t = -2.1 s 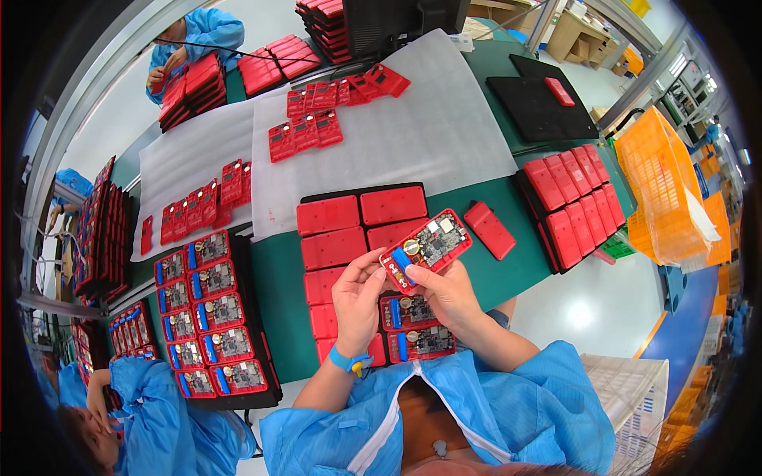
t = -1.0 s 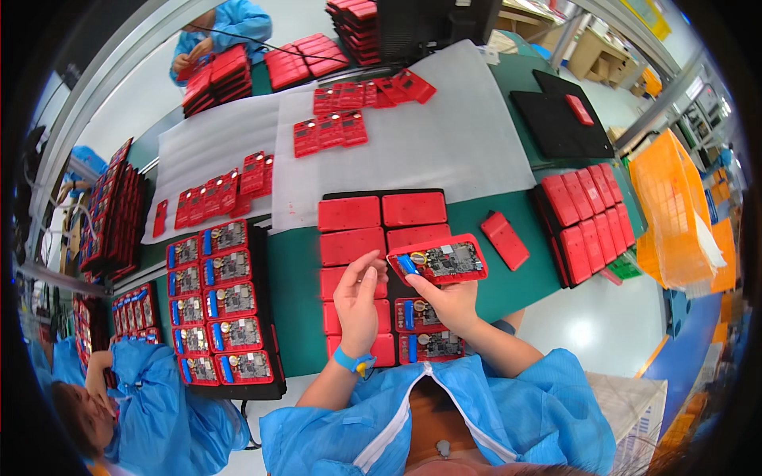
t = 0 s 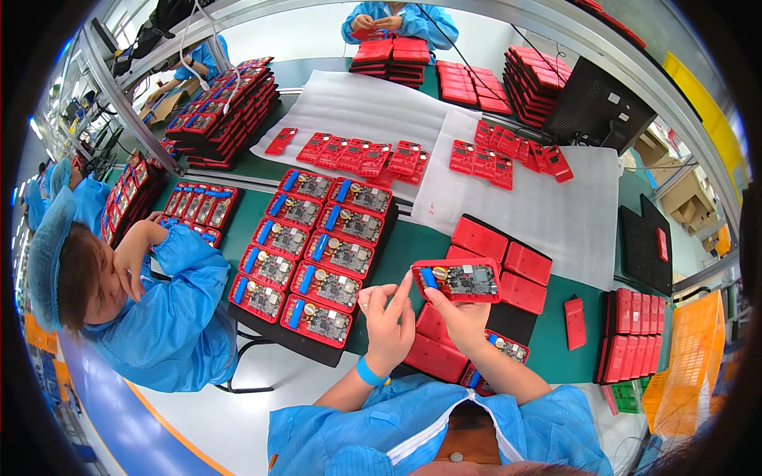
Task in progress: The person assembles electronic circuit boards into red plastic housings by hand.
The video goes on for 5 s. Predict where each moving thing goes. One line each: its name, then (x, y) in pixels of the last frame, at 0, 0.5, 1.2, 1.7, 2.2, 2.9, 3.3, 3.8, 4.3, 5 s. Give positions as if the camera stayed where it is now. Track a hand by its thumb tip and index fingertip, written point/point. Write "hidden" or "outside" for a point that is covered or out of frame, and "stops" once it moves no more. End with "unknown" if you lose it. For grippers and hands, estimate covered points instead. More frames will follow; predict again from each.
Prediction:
red housing with circuit board: (457, 281) (450, 307) (452, 281) (457, 286) (466, 291) (470, 292) (463, 283) (465, 276) (466, 287) (466, 285)
left hand: (407, 301)/(410, 272) (398, 303)/(403, 279) (424, 298)/(432, 280) (430, 301)/(436, 284) (434, 305)/(442, 291) (424, 293)/(447, 284) (403, 292)/(415, 290) (407, 301)/(410, 293) (429, 303)/(432, 286) (427, 291)/(431, 280)
right hand: (429, 292)/(440, 273) (419, 309)/(429, 294) (456, 296)/(439, 280) (457, 302)/(440, 284) (460, 305)/(443, 290) (466, 304)/(447, 289) (457, 295)/(446, 281) (441, 288)/(438, 274) (442, 295)/(438, 284) (533, 333)/(535, 324)

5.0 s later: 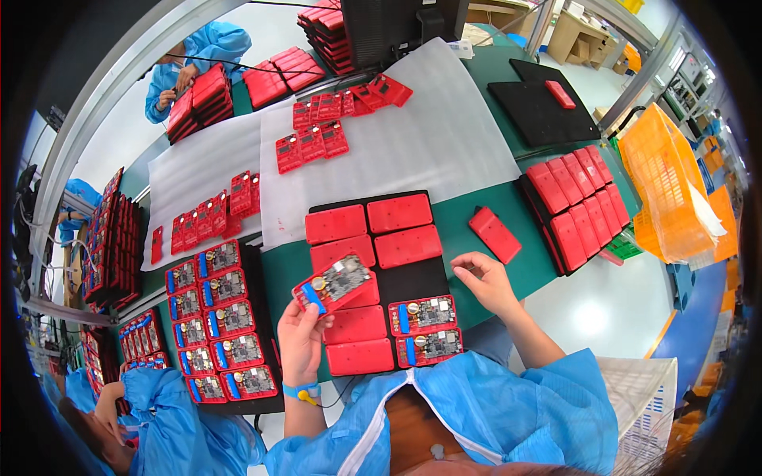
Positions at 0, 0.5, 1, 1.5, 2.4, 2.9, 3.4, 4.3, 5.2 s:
red housing with circuit board: (333, 284) (380, 275) (403, 184) (518, 108) (524, 112) stops
closed red plastic housing: (560, 94) (560, 94) (560, 94) (560, 94) (560, 94) (560, 94) (560, 94) (560, 92) (412, 277)
left hand: (312, 305)/(314, 291) (348, 289)/(352, 275) (318, 307)/(325, 293) (290, 338)/(289, 330) (323, 331)/(320, 320) (390, 341)/(392, 307) (387, 341)/(392, 303) (383, 351)/(384, 311) (392, 338)/(395, 310)
right hand: (453, 273)/(451, 262) (412, 294)/(390, 234) (428, 213)/(434, 151) (512, 123)/(536, 100) (450, 190)/(443, 169) (459, 331)/(444, 293) (495, 228)/(492, 205) (553, 101)/(561, 106) (438, 298)/(426, 270)

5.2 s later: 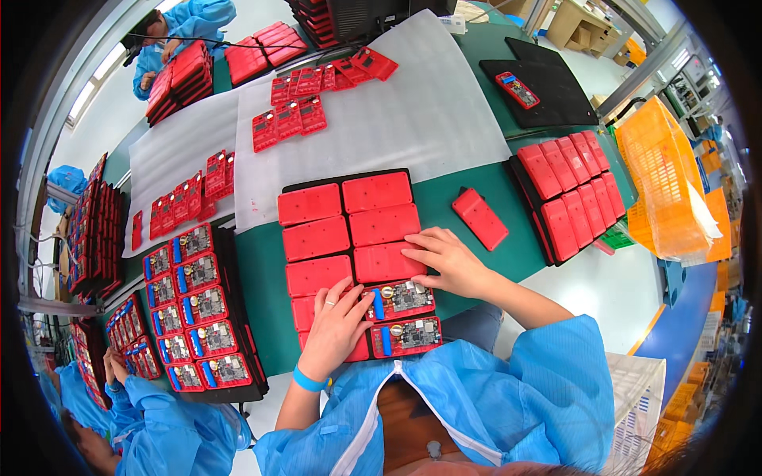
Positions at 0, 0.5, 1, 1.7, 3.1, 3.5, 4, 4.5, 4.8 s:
red plastic back cover: (480, 219) (474, 214) (478, 234) (420, 278) (427, 283) (428, 278) (394, 303) stops
left hand: (368, 324)/(372, 294) (368, 325)/(371, 289) (367, 327)/(368, 289) (348, 323)/(351, 307) (366, 331)/(381, 305) (374, 327)/(379, 305) (326, 325)/(336, 308) (354, 332)/(367, 310) (359, 336)/(373, 310)
right hand: (418, 282)/(405, 253) (465, 237)/(483, 198) (494, 239)/(475, 226) (436, 305)/(422, 278) (430, 311)/(432, 277) (432, 306)/(433, 273) (417, 323)/(400, 304) (421, 319)/(398, 303) (422, 317)/(400, 303)

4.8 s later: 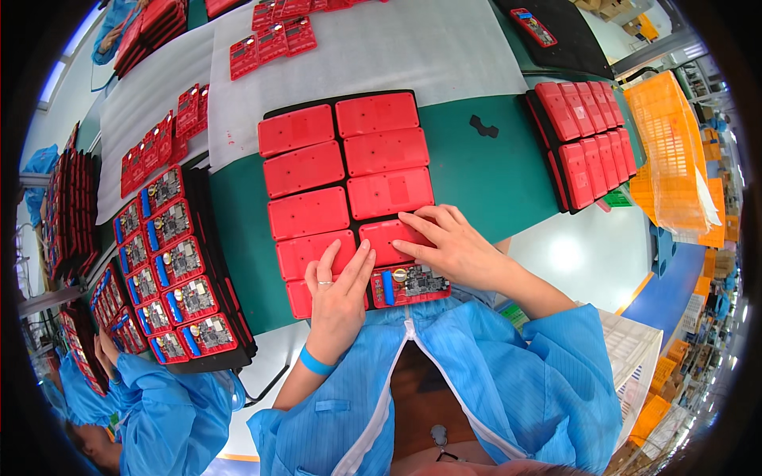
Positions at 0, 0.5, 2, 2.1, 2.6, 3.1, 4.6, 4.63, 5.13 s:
red plastic back cover: (396, 240) (395, 241) (443, 219) (442, 220) (438, 224) hidden hidden hidden (448, 229)
left hand: (354, 283)/(371, 253) (352, 282)/(369, 252) (355, 282)/(381, 250) (353, 280)/(378, 250) (356, 284)/(383, 255) (375, 262)/(381, 238) (365, 260)/(369, 239) (364, 261)/(367, 239) (393, 285)/(372, 249)
right hand: (427, 260)/(402, 244) (424, 264)/(397, 242) (458, 249)/(445, 215) stops

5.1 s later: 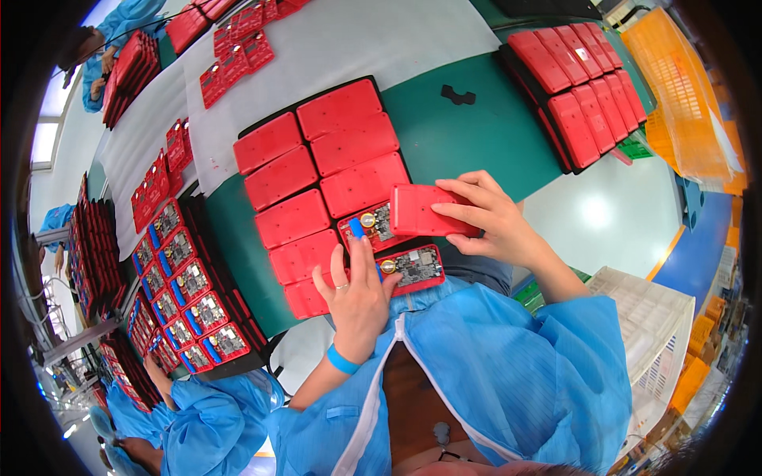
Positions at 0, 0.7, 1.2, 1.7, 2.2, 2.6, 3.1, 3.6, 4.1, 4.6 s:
red plastic back cover: (433, 212) (415, 217) (402, 221) (379, 228) (387, 226) (394, 225) (392, 225) (394, 224) (393, 227) (377, 229)
red housing with circuit board: (377, 226) (377, 226) (377, 226) hidden hidden hidden hidden (393, 236) stops
left hand: (392, 275)/(363, 242) (385, 289)/(358, 245) (360, 277)/(347, 247) (359, 271)/(355, 245) (375, 275)/(364, 245) (386, 276)/(368, 245) (370, 255)/(349, 241) (369, 251)/(359, 228) (365, 248)/(355, 228) (340, 229)/(355, 216)

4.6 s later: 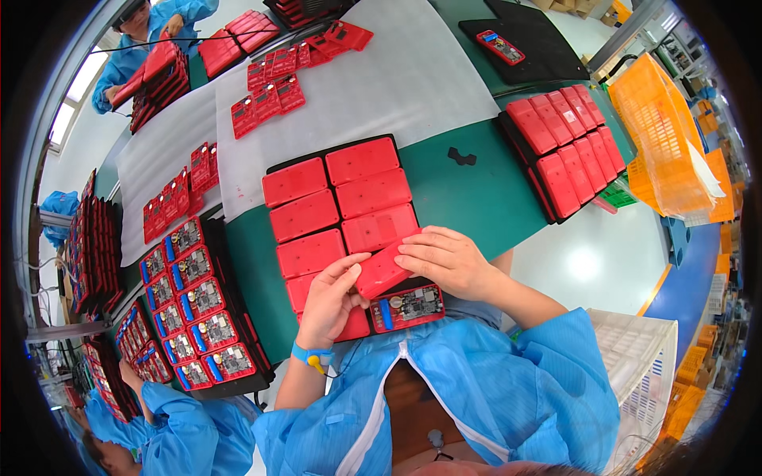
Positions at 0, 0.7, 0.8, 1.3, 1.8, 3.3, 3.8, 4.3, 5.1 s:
red plastic back cover: (388, 268) (394, 265) (394, 262) (397, 255) (399, 256) (400, 262) (399, 264) (397, 267) (403, 266)
red housing with circuit board: (398, 271) (394, 269) (395, 266) (405, 259) (409, 260) hidden hidden hidden hidden
left hand: (355, 266)/(368, 256) (372, 283)/(365, 265) (370, 282)/(363, 266) (399, 272)/(395, 249) (400, 266)/(399, 252) (402, 269)/(397, 256) (395, 271)/(389, 252) (399, 287)/(401, 270) (398, 293)/(417, 265)
right hand: (414, 276)/(399, 259) (412, 272)/(404, 253) (419, 265)/(414, 245) (409, 265)/(405, 247) (458, 163)/(464, 153) (426, 272)/(413, 250) (406, 276)/(400, 260) (475, 199)/(470, 181) (334, 87)/(337, 80)

